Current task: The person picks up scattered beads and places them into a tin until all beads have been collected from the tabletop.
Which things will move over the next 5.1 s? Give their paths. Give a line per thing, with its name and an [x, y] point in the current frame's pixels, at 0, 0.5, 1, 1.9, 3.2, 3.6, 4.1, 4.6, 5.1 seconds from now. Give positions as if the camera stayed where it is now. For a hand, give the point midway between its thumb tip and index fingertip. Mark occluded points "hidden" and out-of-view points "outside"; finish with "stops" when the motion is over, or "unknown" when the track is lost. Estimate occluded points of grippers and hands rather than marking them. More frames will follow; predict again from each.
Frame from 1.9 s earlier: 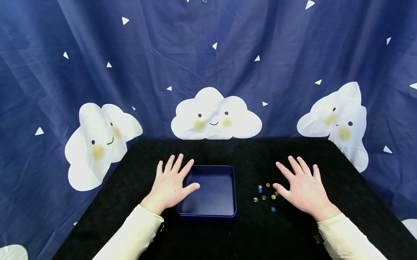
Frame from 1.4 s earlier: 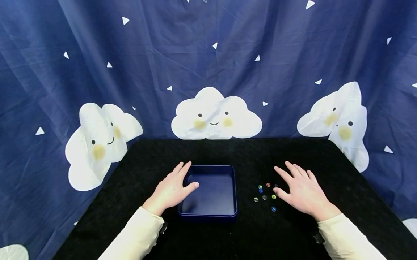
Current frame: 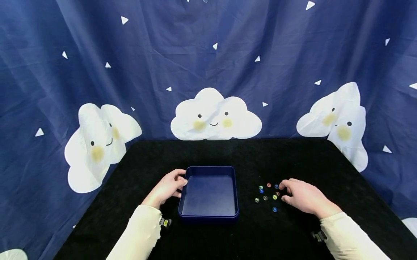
blue glass bead: [276, 186] [276, 187] [278, 186] [254, 185] [195, 178] stops
right hand: [281, 195] [277, 190] [279, 188] [254, 186] [236, 190] [250, 187] [267, 185] [277, 193] [276, 193]

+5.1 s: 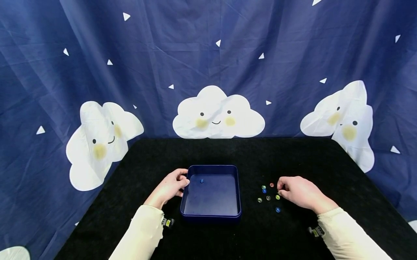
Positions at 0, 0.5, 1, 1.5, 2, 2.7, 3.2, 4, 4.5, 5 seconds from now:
red glass bead: [280, 190] [275, 187] hidden hidden hidden [197, 179] stops
right hand: [280, 193] [275, 189] [263, 188] [251, 188] [237, 191] [246, 188] [264, 185] [284, 190] [291, 199] [289, 197]

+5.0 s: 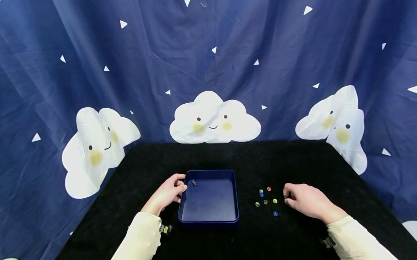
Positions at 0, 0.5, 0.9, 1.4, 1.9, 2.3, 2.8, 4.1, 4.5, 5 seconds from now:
teal glass bead: [286, 198] [272, 192] [259, 190] [247, 190] [239, 190] [235, 192] [200, 183] stops
yellow-green glass bead: [257, 204] [257, 204] [257, 204] hidden hidden hidden hidden [259, 203] [257, 202] [252, 197]
right hand: [286, 200] [271, 192] [258, 191] [244, 189] [237, 190] [235, 191] [240, 192] [259, 204] [258, 203] [253, 198]

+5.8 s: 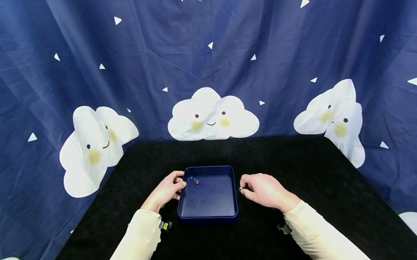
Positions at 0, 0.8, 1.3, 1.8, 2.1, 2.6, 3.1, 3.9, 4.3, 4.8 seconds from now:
yellow-green glass bead: [241, 189] [194, 180] stops
yellow glass bead: hidden hidden hidden hidden [273, 195] [273, 195] [273, 194] [259, 190] [247, 189] [236, 187]
right hand: [242, 192] [236, 189] [242, 190] [256, 189] [265, 187] [274, 196] [273, 197] [259, 193] [247, 192] [236, 189]

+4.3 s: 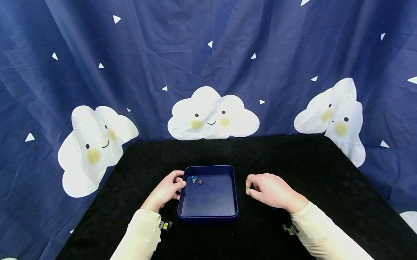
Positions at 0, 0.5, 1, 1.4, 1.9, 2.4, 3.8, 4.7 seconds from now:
yellow glass bead: [248, 189] [237, 187] [197, 179] stops
dark glass bead: [265, 196] [265, 196] [265, 196] [265, 196] [265, 196] [265, 196] [255, 188] [234, 184]
right hand: [247, 192] [237, 189] [234, 188] [239, 188] [254, 189] [264, 192] [254, 190] [234, 185]

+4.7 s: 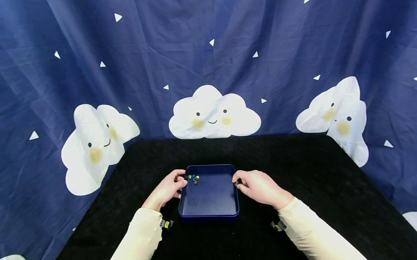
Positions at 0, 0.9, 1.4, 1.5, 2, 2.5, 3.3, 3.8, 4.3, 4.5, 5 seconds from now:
dark glass bead: [235, 183] [198, 175] stops
green glass bead: [262, 186] [262, 186] [262, 186] [262, 186] [262, 186] [265, 185] [253, 184] [241, 183] [227, 187] stops
right hand: [235, 184] [242, 182] [253, 179] [255, 178] [263, 183] [266, 185] [252, 186] [240, 184] [234, 182] [235, 183] [239, 182]

